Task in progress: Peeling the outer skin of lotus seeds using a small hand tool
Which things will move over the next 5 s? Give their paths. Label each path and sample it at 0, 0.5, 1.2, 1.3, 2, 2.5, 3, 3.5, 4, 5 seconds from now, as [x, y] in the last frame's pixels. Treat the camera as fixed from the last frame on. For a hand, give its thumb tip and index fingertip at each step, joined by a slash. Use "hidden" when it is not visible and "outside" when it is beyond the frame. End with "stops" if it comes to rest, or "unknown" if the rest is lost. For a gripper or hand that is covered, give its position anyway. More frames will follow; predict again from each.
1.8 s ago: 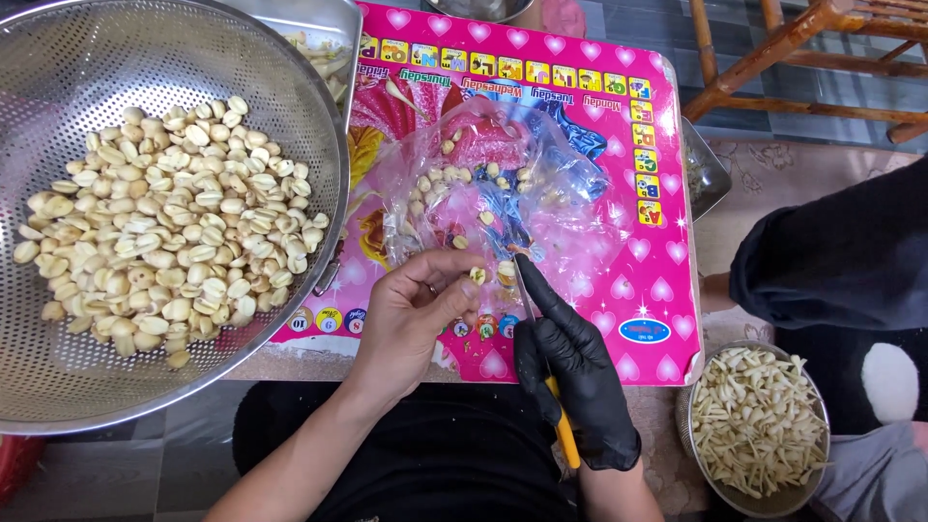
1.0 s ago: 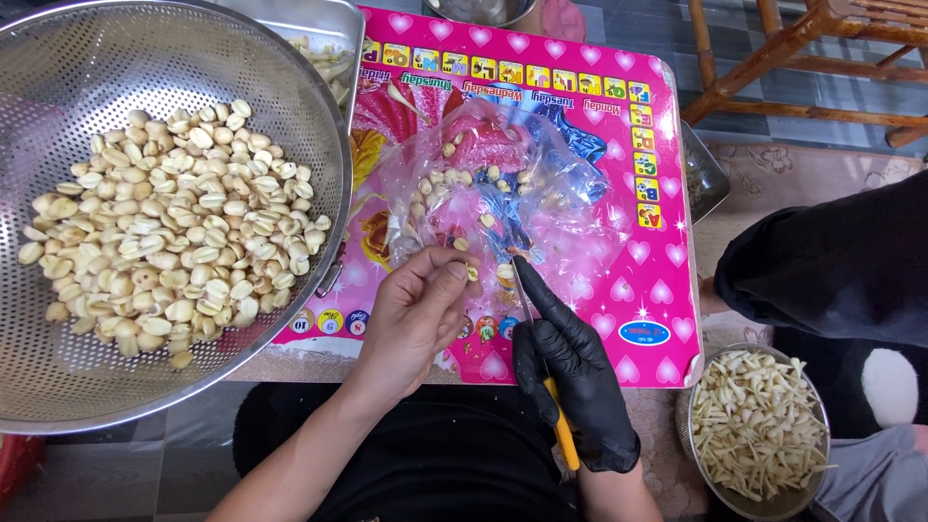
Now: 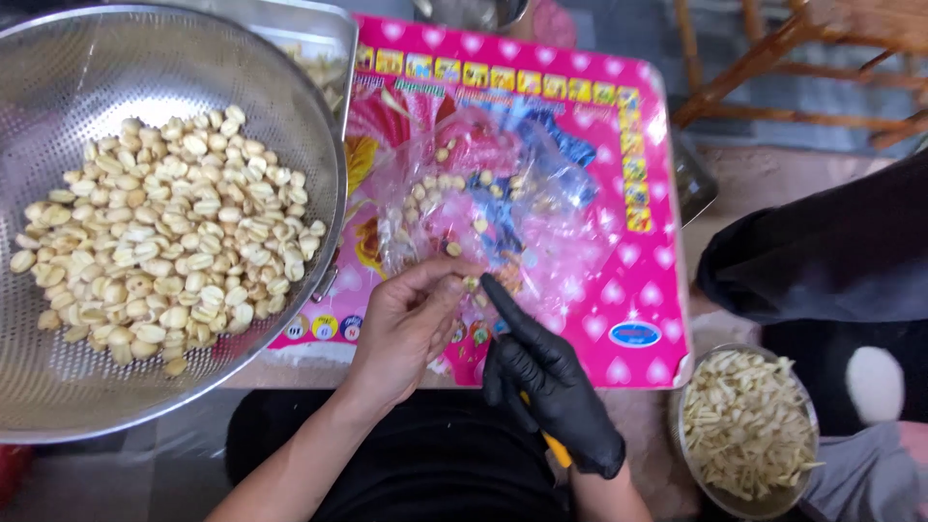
yellow-handled knife: [525, 399] [524, 399] [523, 399] [525, 412] [526, 410] [548, 378] [560, 374] [564, 380] [558, 389] [518, 385]
left hand: [459, 287]/[477, 271] [471, 307]/[489, 288] [466, 305]/[481, 283] [468, 305]/[484, 285] [466, 298]/[477, 289] [479, 341]/[468, 340] [350, 347]/[346, 332] [490, 321]/[493, 313] [411, 437]/[421, 356] [436, 331]/[476, 228]
right hand: [501, 346]/[488, 285] [514, 356]/[503, 298] [517, 343]/[511, 283] [504, 355]/[506, 284] [501, 355]/[493, 293] [546, 324]/[524, 271] [554, 324]/[523, 277] [561, 332]/[530, 282] [551, 341]/[519, 287] [503, 372]/[498, 307]

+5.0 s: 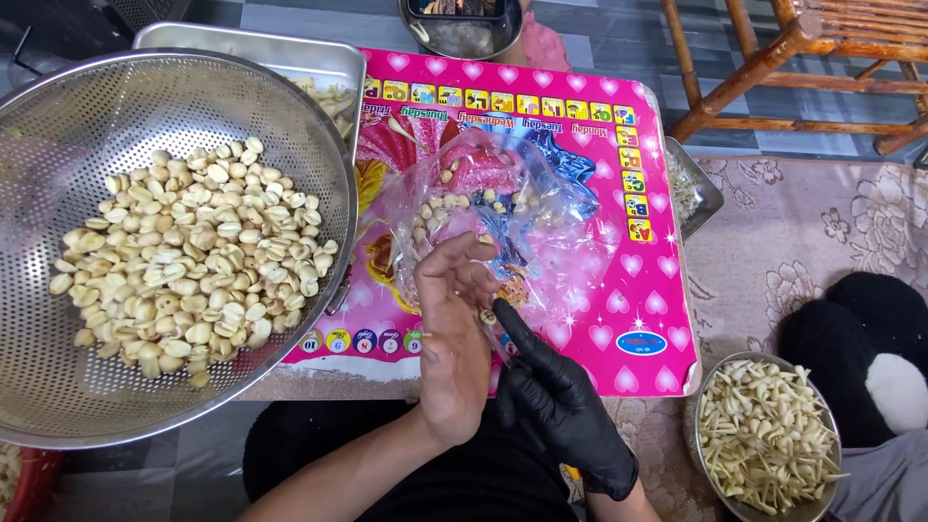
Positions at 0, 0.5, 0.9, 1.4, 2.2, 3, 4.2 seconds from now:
yellow-handled knife: [528, 391] [556, 400] [547, 408] [540, 409] [554, 399] [573, 383] [629, 363]
lotus seed: [487, 316] [516, 322] [497, 313] [488, 314] [460, 312] hidden hidden
left hand: [432, 339]/[473, 240] [514, 337]/[521, 309] [496, 329]/[493, 313] [489, 333]/[484, 317] [464, 322]/[484, 300] [475, 249]/[472, 243] [429, 348]/[456, 274]
right hand: [512, 379]/[504, 316] [549, 377]/[521, 319] [533, 376]/[508, 314] [519, 375]/[503, 314] [536, 354]/[515, 300] [577, 335]/[531, 296] [658, 314]/[635, 252]

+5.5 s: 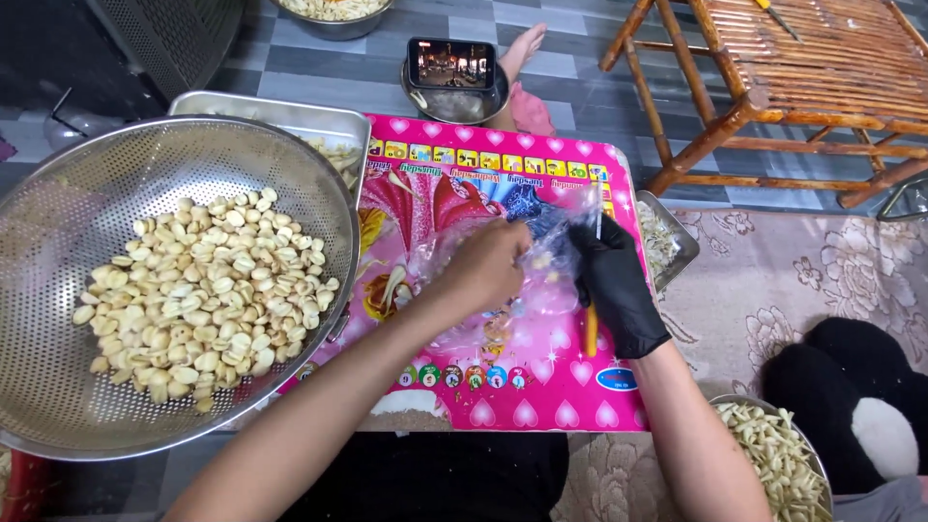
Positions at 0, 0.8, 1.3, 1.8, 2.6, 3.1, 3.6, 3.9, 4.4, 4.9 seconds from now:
yellow-handled knife: [593, 283] [682, 386] [534, 415] [491, 430] [491, 426] [513, 417] [542, 397] [513, 420] stops
clear plastic bag with lotus seeds: [510, 276] [526, 291] [515, 289] stops
lotus seed: hidden hidden [483, 328] [253, 460] hidden hidden hidden hidden hidden hidden
lotus seed: hidden hidden hidden hidden hidden hidden [492, 331] [481, 353] [478, 359] [482, 350]
left hand: [512, 270]/[519, 259] [487, 314]/[500, 304] [478, 348]/[491, 326] outside [303, 459]/[308, 431] [309, 481]/[315, 464] [501, 350]/[499, 321] [502, 376]/[482, 350] [491, 383]/[470, 363] [485, 365]/[488, 348]
right hand: [577, 230]/[572, 235] [647, 365]/[687, 297] [524, 378]/[510, 319] [480, 391]/[462, 338] [480, 393]/[459, 357] [502, 390]/[466, 362] [553, 370]/[526, 317] [507, 403]/[495, 335] [506, 410]/[485, 353] [504, 406]/[494, 346]

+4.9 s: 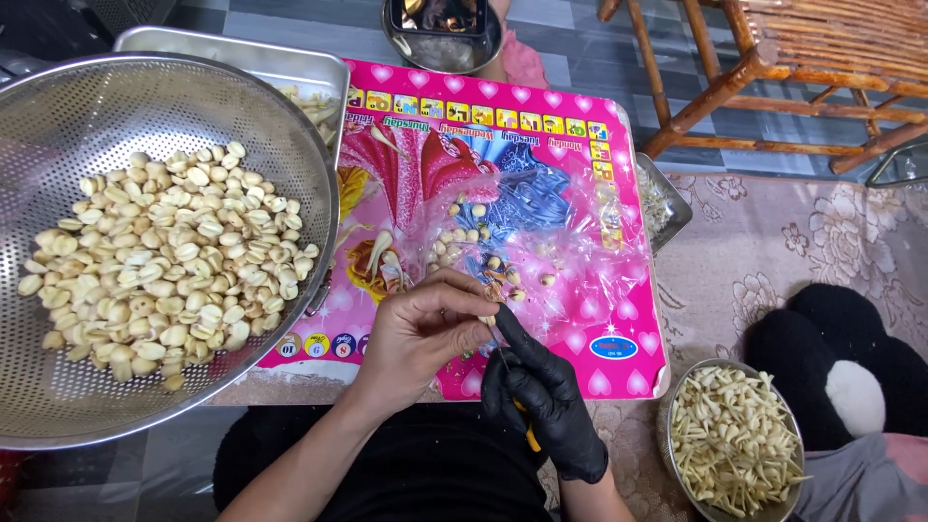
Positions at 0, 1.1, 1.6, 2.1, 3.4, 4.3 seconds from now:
yellow-handled knife: [515, 391] [520, 391] [530, 399] [517, 396] [568, 381] [561, 378]
lotus seed: [487, 318] [471, 296] [477, 304] [478, 296] hidden hidden
left hand: [489, 334]/[493, 315] [469, 312]/[476, 287] [477, 317]/[489, 296] [473, 305]/[487, 284] [354, 388]/[355, 384] [504, 310]/[517, 287]
right hand: [508, 375]/[497, 313] [506, 370]/[492, 306] [512, 374]/[496, 313] [512, 360]/[502, 301] [566, 345]/[565, 276] [557, 331]/[549, 276]

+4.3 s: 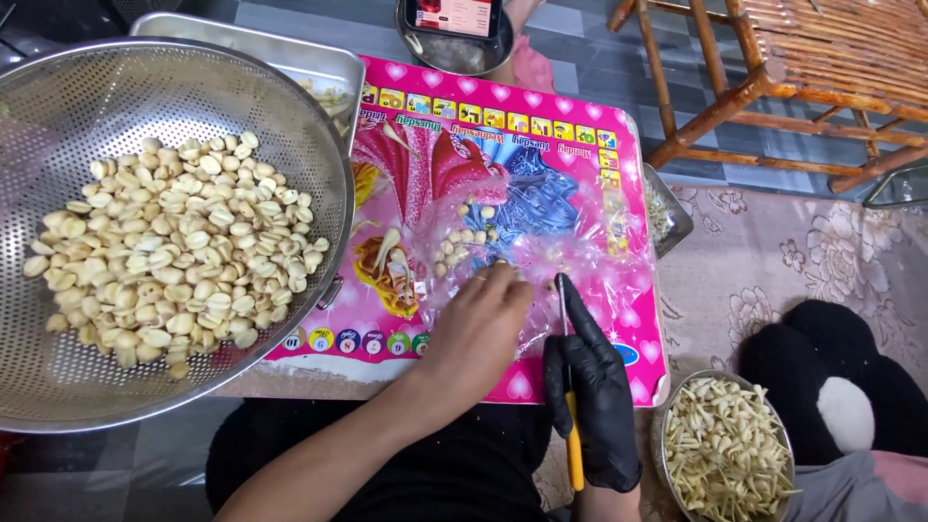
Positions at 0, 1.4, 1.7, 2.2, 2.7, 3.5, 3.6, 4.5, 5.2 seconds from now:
yellow-handled knife: [570, 384] [548, 400] [537, 408] [536, 407] [571, 408] [571, 382] [570, 382] [555, 404] [538, 398]
lotus seed: [504, 266] [504, 266] [504, 266] [504, 266] [504, 266] hidden hidden [507, 304] [507, 321]
left hand: [513, 315]/[527, 293] [474, 327]/[496, 301] [505, 330]/[505, 309] [501, 335]/[507, 321] [341, 356]/[335, 339] [502, 297]/[512, 278] [522, 297]/[526, 287] [505, 321]/[508, 290] [507, 335]/[512, 318]
right hand: [568, 338]/[560, 282] [540, 358]/[512, 310] [531, 362]/[497, 329] [522, 385]/[514, 326] [565, 345]/[568, 287] [568, 342]/[565, 283] [565, 342]/[563, 284] [549, 365]/[535, 299] [524, 386]/[521, 325]

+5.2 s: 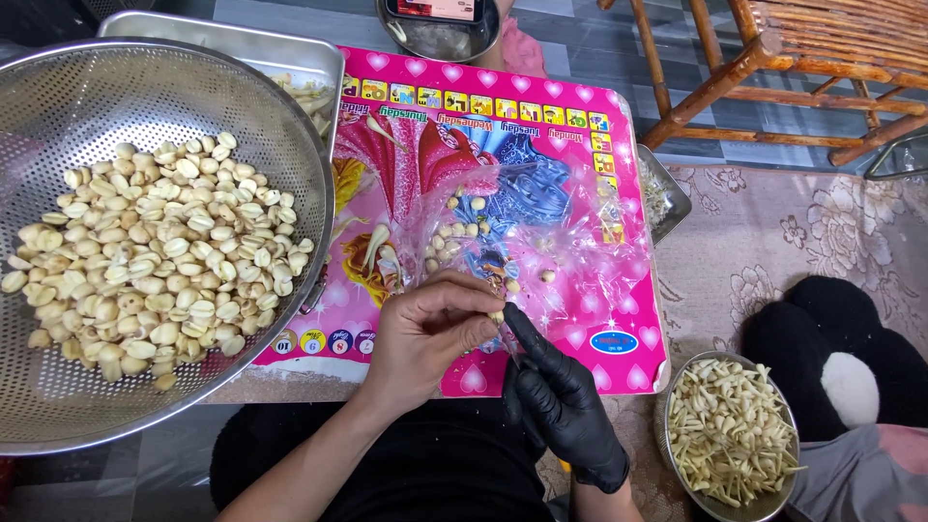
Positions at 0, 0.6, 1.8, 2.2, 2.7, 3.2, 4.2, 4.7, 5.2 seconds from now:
yellow-handled knife: [531, 391] [534, 400] [537, 412] [532, 412] [541, 416] [531, 413] [530, 406] [537, 408] [515, 414]
left hand: [495, 329]/[500, 312] [486, 324]/[498, 299] [489, 311]/[506, 299] [484, 305]/[500, 292] [486, 308]/[505, 295] [481, 303]/[497, 293] [483, 307]/[490, 291] [491, 312]/[498, 304] [486, 311]/[487, 301]

